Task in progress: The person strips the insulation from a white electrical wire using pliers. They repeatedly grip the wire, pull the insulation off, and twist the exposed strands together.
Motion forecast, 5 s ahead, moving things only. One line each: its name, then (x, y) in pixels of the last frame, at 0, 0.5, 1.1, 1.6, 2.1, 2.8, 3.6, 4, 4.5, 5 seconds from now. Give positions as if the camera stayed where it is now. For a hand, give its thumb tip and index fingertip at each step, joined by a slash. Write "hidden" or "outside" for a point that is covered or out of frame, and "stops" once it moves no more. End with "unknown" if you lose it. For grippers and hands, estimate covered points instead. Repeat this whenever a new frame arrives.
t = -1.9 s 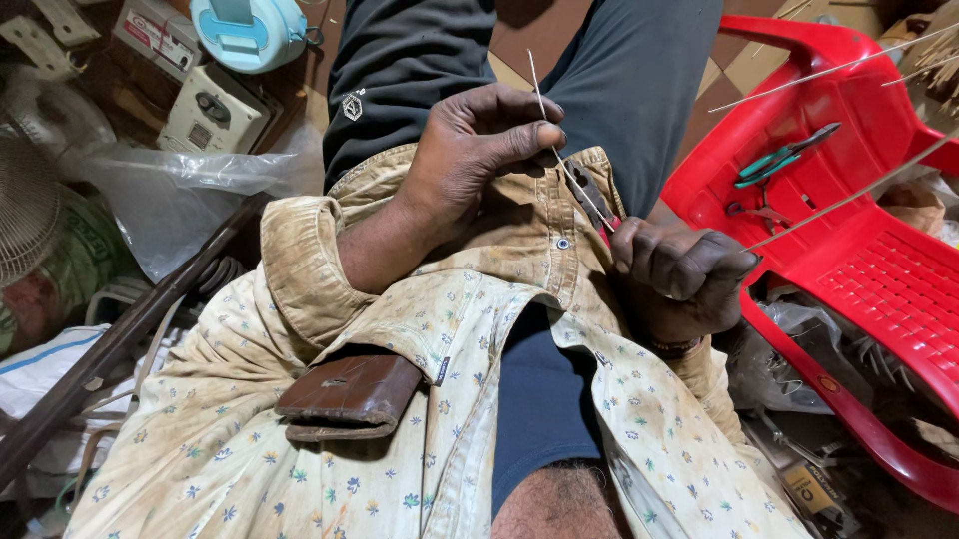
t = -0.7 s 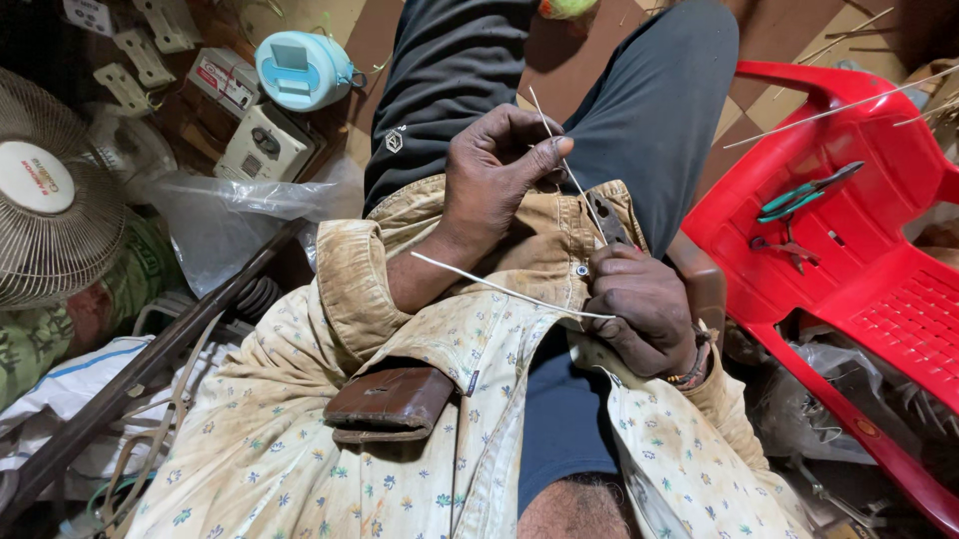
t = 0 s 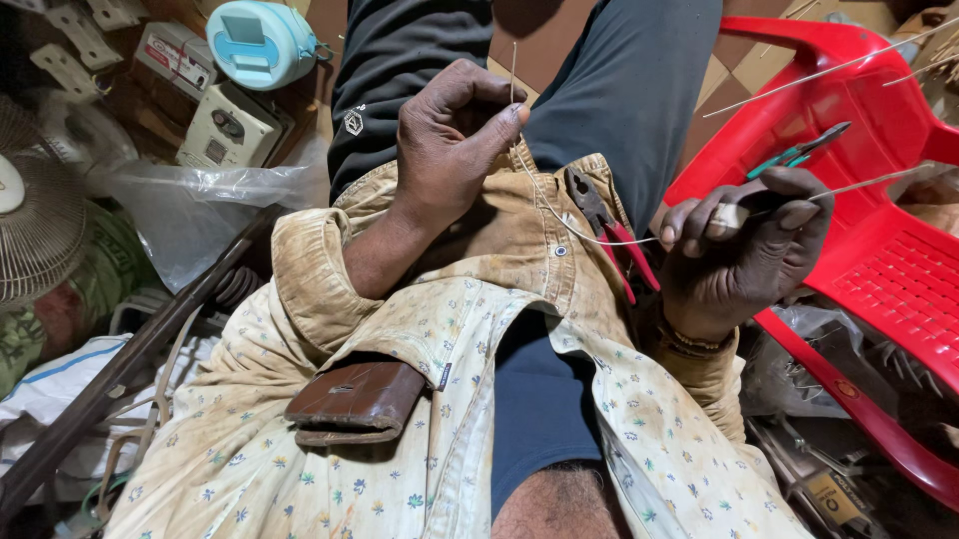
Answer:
short white wire: (614, 244) (601, 215) (555, 212) (444, 240) (472, 214) (545, 199) (541, 181) (536, 190) (564, 190) (551, 192)
left hand: (523, 113)/(514, 107) (497, 91)/(485, 86) (446, 58)/(454, 37) (479, 71)/(483, 50) (509, 53)/(515, 40) (570, 68)/(559, 25) (449, 78)/(466, 59) (417, 61)/(431, 44) outside (401, 49)/(407, 48)
right hand: (808, 225)/(764, 193) (832, 187)/(816, 159) (661, 204)/(628, 183) (514, 277)/(505, 218) (479, 259)/(480, 212) (533, 208)/(520, 181) (559, 204)/(533, 149) (555, 210)/(531, 162) (582, 218)/(557, 165) (569, 214)/(548, 159)

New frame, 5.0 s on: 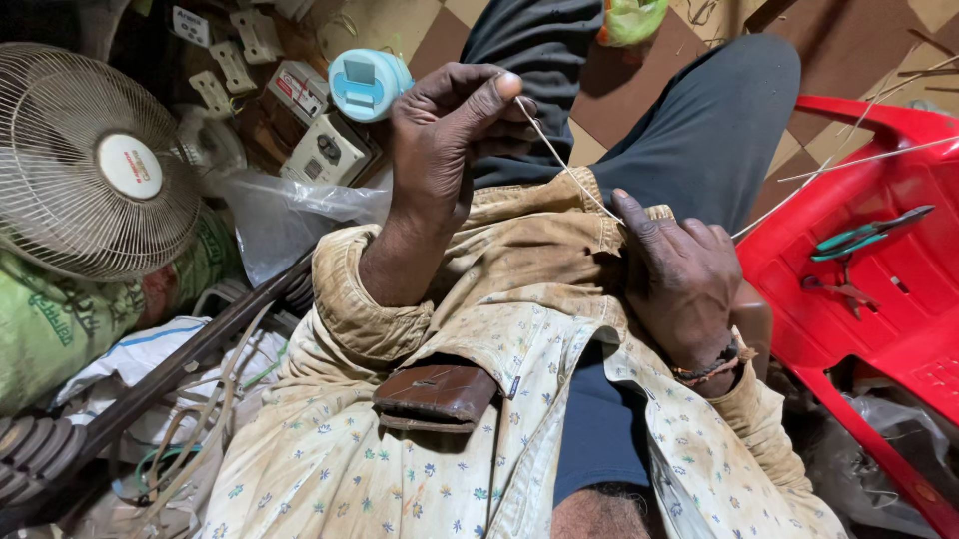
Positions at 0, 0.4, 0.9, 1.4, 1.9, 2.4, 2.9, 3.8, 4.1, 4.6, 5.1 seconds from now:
short white wire: (619, 222) (613, 222) (611, 217) (616, 221) (721, 241) (653, 255) (611, 266) (584, 261) (589, 263) (591, 267) (596, 274)
left hand: (502, 84)/(507, 83) (493, 84)/(493, 80) (502, 87)/(501, 89) (514, 90)/(510, 95) (619, 211)/(625, 202) (568, 131)/(580, 99) (580, 148)/(585, 110) (605, 177)/(620, 149) (606, 177)/(619, 155) (605, 202)/(617, 177) (614, 221)/(614, 204)
right hand: (630, 245)/(618, 191) (628, 241)/(615, 195) (622, 240)/(611, 185) (609, 229)/(612, 192) (868, 274)/(874, 222) (881, 235)/(859, 191) (743, 221)/(778, 172) (662, 213)/(670, 172) (669, 213)/(681, 173) (636, 222)/(641, 193) (667, 211)/(641, 212)

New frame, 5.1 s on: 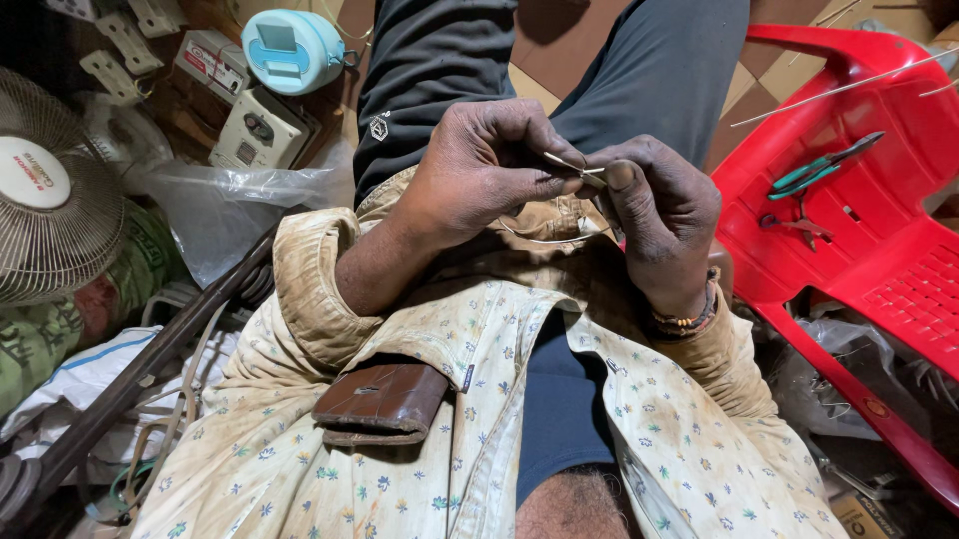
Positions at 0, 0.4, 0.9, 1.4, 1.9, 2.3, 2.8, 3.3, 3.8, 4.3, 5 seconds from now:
short white wire: (551, 241) (558, 241) (558, 241) (557, 250) (546, 245) (550, 252) (555, 248) (535, 248) (553, 237) (589, 211) (573, 209)
left hand: (566, 182)/(564, 163) (570, 184)/(579, 166) (565, 176)/(575, 166) (544, 182)/(563, 170) (539, 182)/(562, 170) (554, 181)/(573, 169) (541, 194)/(571, 187) (498, 266)/(509, 234) (528, 227)/(525, 206) (575, 167)/(581, 153) (567, 162)/(547, 179)
right hand: (619, 166)/(593, 169) (625, 163)/(601, 175) (617, 163)/(616, 145) (589, 190)/(583, 179) (588, 205)/(587, 170) (590, 196)/(604, 184) (613, 200)/(604, 202) (566, 248)/(576, 241) (588, 225)/(591, 225) (624, 191)/(612, 202) (570, 231)/(578, 219)

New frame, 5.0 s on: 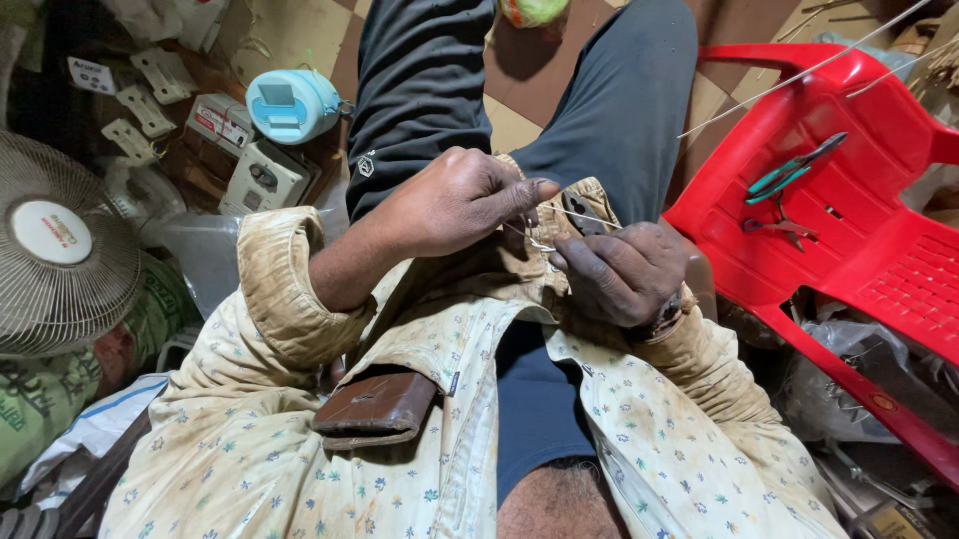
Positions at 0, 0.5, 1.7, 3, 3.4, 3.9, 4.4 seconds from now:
short white wire: (557, 232) (571, 214) (562, 238) (565, 221) (568, 213) (574, 224) (553, 266)
left hand: (545, 191)/(532, 208) (548, 217)/(554, 213) (537, 277)/(535, 259) (543, 216)/(542, 208) (545, 219)/(542, 207) (546, 225)/(551, 200) (522, 304)/(520, 286)
right hand: (557, 252)/(562, 241) (576, 239)/(579, 233) (572, 244)/(582, 239) (601, 201)/(601, 158) (601, 206)/(599, 230) (600, 205)/(600, 236) (562, 294)/(575, 290)

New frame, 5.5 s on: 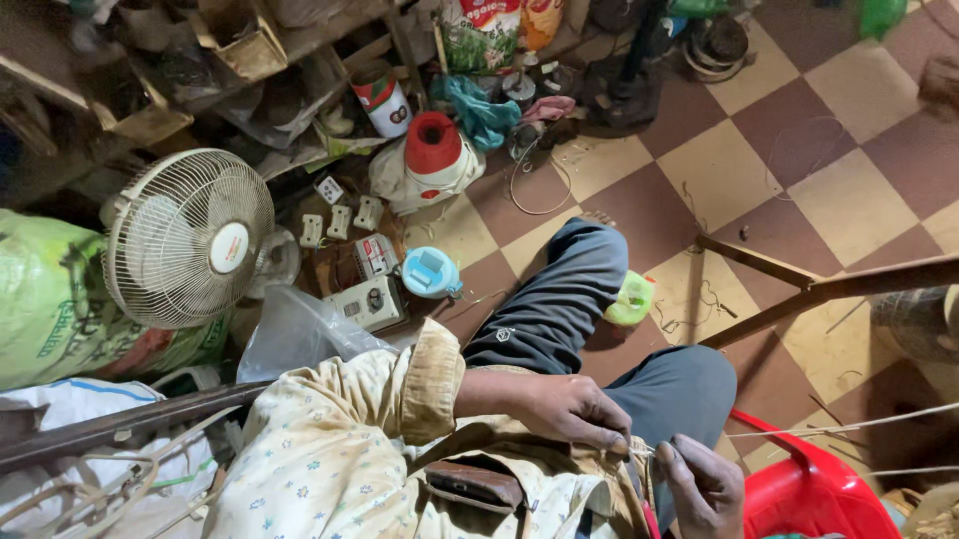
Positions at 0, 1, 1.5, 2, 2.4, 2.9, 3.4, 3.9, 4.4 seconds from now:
short white wire: (641, 452) (644, 426) (625, 406) (655, 398) (712, 444) (667, 453) (680, 421) (737, 425) (916, 437)
phone in brown leather case: (474, 484) (474, 484) (474, 484) (474, 484) (474, 484) (534, 500) (523, 336) (608, 483) hidden
left hand: (618, 452)/(611, 462) (638, 399)/(624, 410) (624, 390)/(623, 381) (622, 374)/(652, 374) (431, 436)/(562, 408) (527, 492)/(533, 453) (572, 483)/(582, 458) (600, 483)/(632, 446) (710, 344)/(727, 325)
right hand: (667, 446)/(669, 470) (672, 405)/(668, 392) (669, 402)/(672, 386) (732, 412)/(716, 404) (808, 500)/(793, 488) (728, 491)/(728, 493) (719, 489)/(697, 458) (649, 488)/(611, 454) outside

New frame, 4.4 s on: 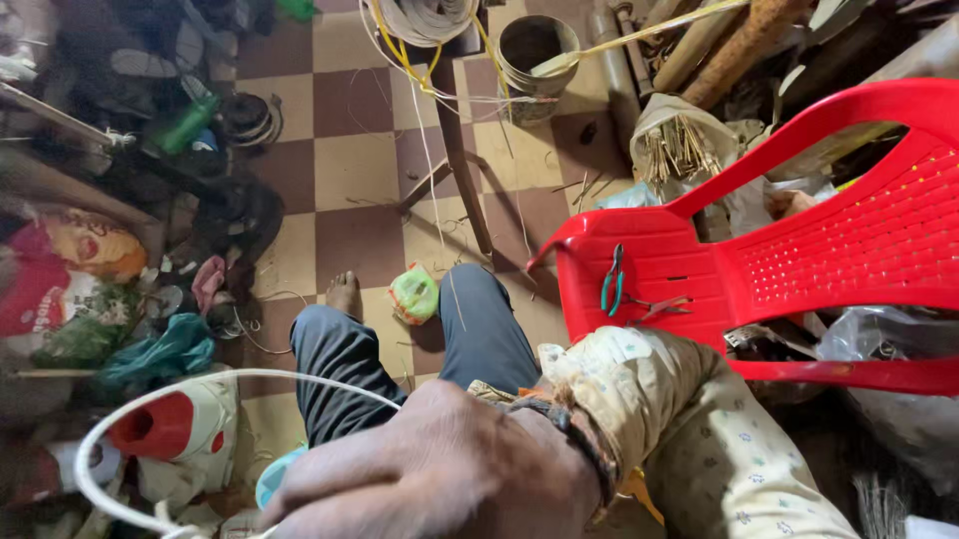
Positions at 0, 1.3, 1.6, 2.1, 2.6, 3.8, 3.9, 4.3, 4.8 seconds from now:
short white wire: (195, 389) hidden (389, 410) (441, 384) (417, 379) (384, 356) (382, 353) (381, 365) (385, 371)
red-handled pliers: (539, 398) (539, 398) (539, 398) (539, 398) (539, 398) (581, 387) (557, 399) (508, 391) (504, 385)
left hand: (181, 432)/(208, 394) (321, 341)/(323, 332) (328, 341)/(343, 336) (411, 370)/(423, 360) (399, 383)/(402, 369) (375, 371)/(369, 363) (377, 370)/(367, 364) (390, 387)/(378, 376) (397, 391)/(381, 379)
right hand: outside/(337, 532) (447, 432)/(420, 453) (475, 380)/(457, 402) (484, 347)/(470, 325) (500, 364)/(493, 335) (578, 433)/(551, 400) (556, 430)/(538, 414) (521, 425)/(487, 397) (503, 421)/(480, 394)

